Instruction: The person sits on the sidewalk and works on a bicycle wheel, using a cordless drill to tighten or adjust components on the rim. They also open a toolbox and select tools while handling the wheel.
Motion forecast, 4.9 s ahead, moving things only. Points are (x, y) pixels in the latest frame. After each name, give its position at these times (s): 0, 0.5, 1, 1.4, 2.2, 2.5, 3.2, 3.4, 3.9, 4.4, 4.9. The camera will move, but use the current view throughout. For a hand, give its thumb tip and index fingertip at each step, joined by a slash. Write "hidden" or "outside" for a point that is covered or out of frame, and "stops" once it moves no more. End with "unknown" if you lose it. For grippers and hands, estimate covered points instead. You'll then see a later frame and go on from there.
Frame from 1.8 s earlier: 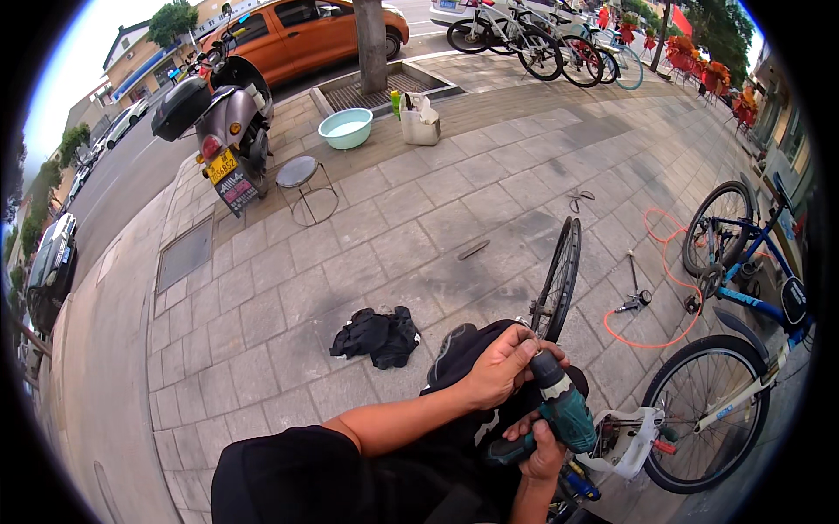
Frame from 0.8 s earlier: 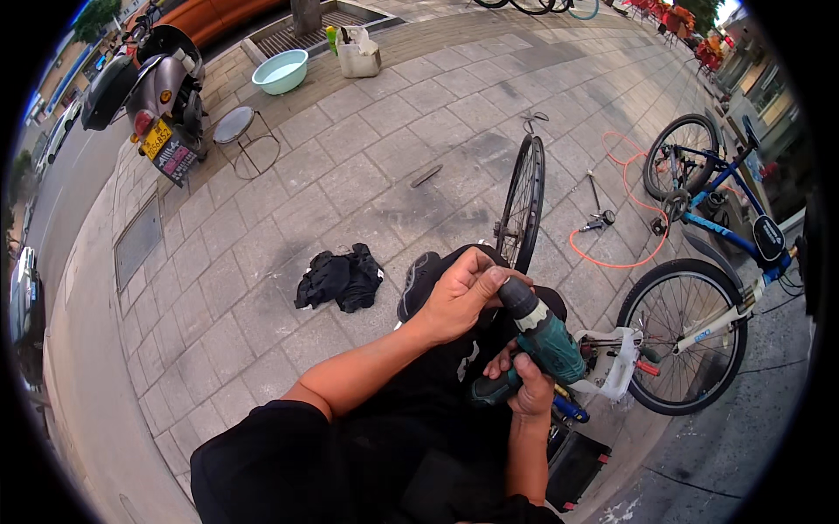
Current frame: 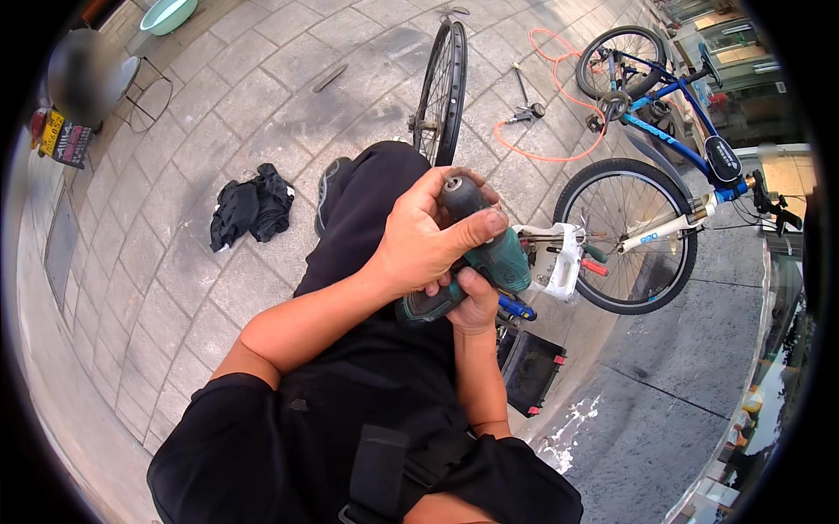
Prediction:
teal cordless drill: (496, 255) (480, 292) (509, 286) (516, 274) (539, 268) (548, 263) (550, 252) (546, 247) (540, 226) (548, 208) (559, 215)
black bicycle wheel without tire: (439, 98) (439, 98) (439, 98) (439, 98) (439, 98) (457, 113) (417, 172) (413, 169) (417, 168) (420, 170) (427, 176)
small metal drill bit: (454, 183) (464, 177) hidden hidden (498, 175) (503, 169) (478, 192) (467, 188) hidden hidden hidden
left hand: (495, 209)/(481, 192) (512, 182)/(495, 194) (534, 195)/(532, 191) (525, 168)/(526, 172) (474, 136)/(463, 122) (477, 134)/(462, 120) (491, 210)/(466, 181) (482, 209)/(457, 178) (471, 202)/(457, 174) (482, 202)/(471, 176) (501, 215)/(491, 185)
right hand: (468, 274)/(449, 243) (442, 274)/(462, 248) (463, 280)/(491, 243) (474, 268)/(486, 253) (512, 280)/(515, 259) (516, 277)/(524, 254) (531, 273)/(530, 254) (524, 271)/(523, 254) (524, 254)/(520, 251) (534, 239)/(533, 235) (540, 247)/(541, 233)

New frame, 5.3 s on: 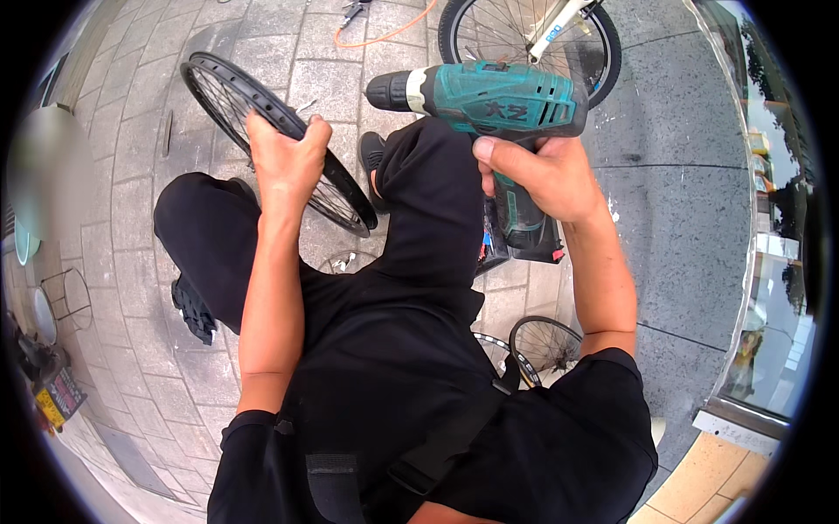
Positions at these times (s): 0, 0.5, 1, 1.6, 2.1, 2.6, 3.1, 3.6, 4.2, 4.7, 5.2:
teal cordless drill: (496, 102) (511, 157) (387, 185) (449, 241) (452, 219) (453, 221) (468, 244) (474, 223) (626, 232) (444, 269) (449, 271)
black bicycle wheel without tire: (275, 141) (542, 138) stops
small metal drill bit: (363, 92) hidden hidden hidden hidden hidden hidden hidden hidden (420, 105) (321, 50)
left hand: (317, 116)/(281, 114) (247, 112)/(231, 85) (333, 60)/(331, 96) (472, 63)/(465, 120) (418, 76)/(418, 107) (411, 67)/(423, 101) (442, 99)/(454, 112) (412, 105)/(422, 126) (460, 185)/(465, 198) (417, 104)/(427, 90) (312, 48)/(327, 37)
right hand: (482, 148)/(477, 136) (471, 190)/(462, 151) (402, 227)/(425, 159) (426, 230)/(438, 200) (441, 209)/(447, 182) (446, 209)/(462, 179) (433, 225)/(437, 205) (438, 242)/(445, 205) (530, 277)/(535, 266) (430, 288)/(429, 273) (449, 244)/(454, 236)

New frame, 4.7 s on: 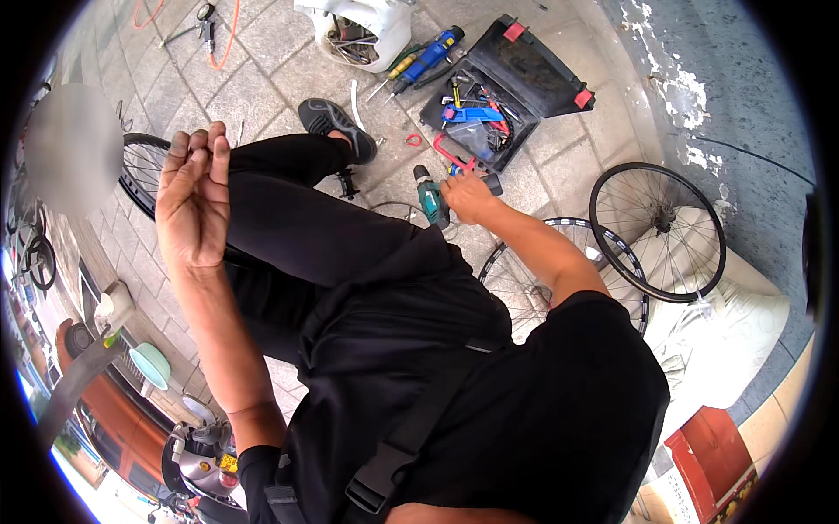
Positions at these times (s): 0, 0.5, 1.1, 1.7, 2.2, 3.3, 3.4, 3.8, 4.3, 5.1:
black bicycle wheel without tire: (147, 177) (147, 177) (147, 177) (147, 177) (147, 177) (150, 322) (151, 308) (188, 245) (195, 223) (194, 225)
blue plastic tool: (472, 115) (472, 115) (472, 115) (472, 115) (472, 115) (472, 115) (472, 115) (472, 115) (472, 116) (517, 122)
small metal drill bit: (199, 152) (134, 197) (136, 205) hidden hidden (130, 242) (143, 190) hidden hidden hidden
left hand: (195, 158)/(192, 135) (130, 203)/(124, 191) (134, 207)/(133, 196) (152, 189)/(144, 182) (176, 215)/(159, 210) (149, 256)/(121, 273) (148, 253)/(127, 267) (136, 256)/(128, 246) (123, 266)/(119, 254) (120, 269)/(117, 260)
right hand: (459, 204)/(451, 188) (454, 146)/(457, 133) (497, 131)/(499, 131) (423, 92)/(420, 85) (215, 115)/(207, 102) (132, 247)/(132, 236) (155, 201)/(155, 190) (467, 142)/(470, 143) (497, 122)/(500, 120) (521, 134)/(524, 133)

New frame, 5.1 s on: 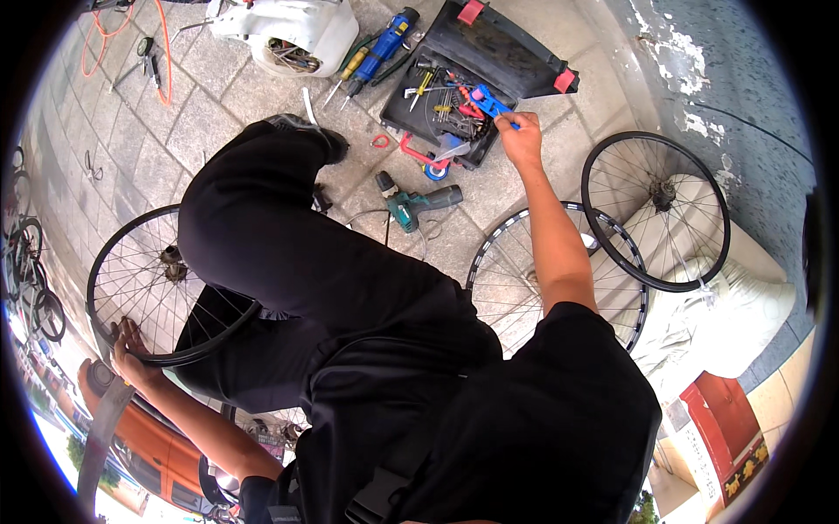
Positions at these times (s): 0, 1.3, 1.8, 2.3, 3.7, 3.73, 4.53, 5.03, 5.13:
blue plastic tool: (492, 106) (494, 99) (416, 115) (414, 114) (421, 112) stops
left hand: (121, 335)/(117, 324) (113, 337)/(117, 326) (113, 338)/(115, 328) (106, 341)/(109, 321) (106, 339)/(107, 325) (106, 341)/(106, 327) stops
right hand: (497, 119)/(501, 117) (508, 112)/(510, 114) (427, 131)/(429, 131) (423, 127)/(425, 127) (473, 108)/(491, 100) (472, 108)/(490, 100) (457, 110)/(460, 102) (451, 114)/(456, 104) (448, 113)/(453, 100)

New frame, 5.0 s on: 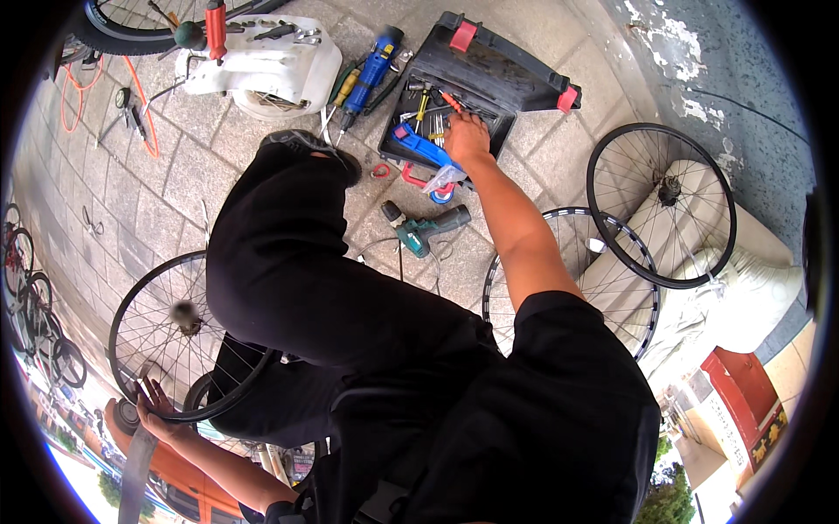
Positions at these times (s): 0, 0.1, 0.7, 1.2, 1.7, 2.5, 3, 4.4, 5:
right hand: (449, 132)/(452, 120) (445, 131)/(449, 116) (424, 131)/(437, 114) (430, 110)/(426, 87) (435, 120)/(425, 98) (435, 119)/(427, 94) (429, 114)/(428, 86) (459, 133)/(458, 126) (454, 127)/(460, 126)

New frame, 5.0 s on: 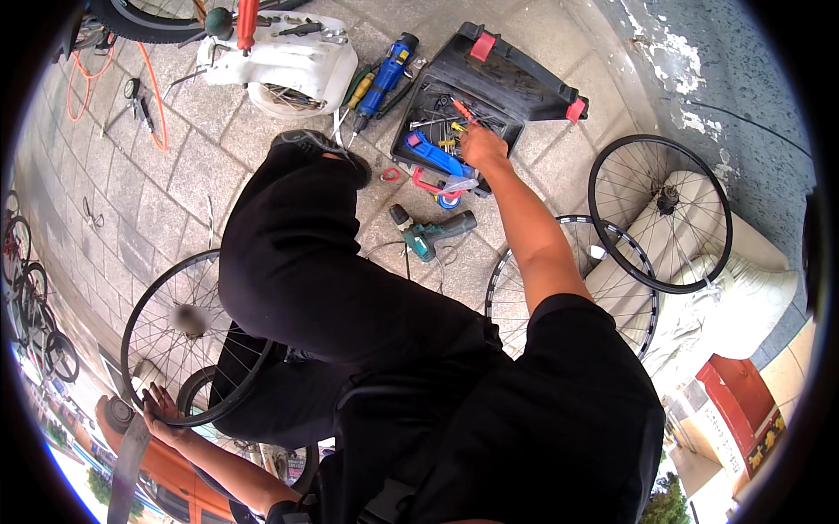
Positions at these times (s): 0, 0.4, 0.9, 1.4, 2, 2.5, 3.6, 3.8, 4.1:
small yellow screwdriver: (458, 127) (458, 127) (466, 137) (440, 130) (481, 163) (470, 155) (448, 100) stops
right hand: (463, 135)/(468, 134) (461, 124)/(469, 128) (474, 132)/(483, 141) (446, 133)/(450, 138) (485, 162)/(488, 175) (476, 153)/(480, 167) (474, 142)/(481, 132) (469, 154)/(477, 143) (467, 159)/(475, 147)

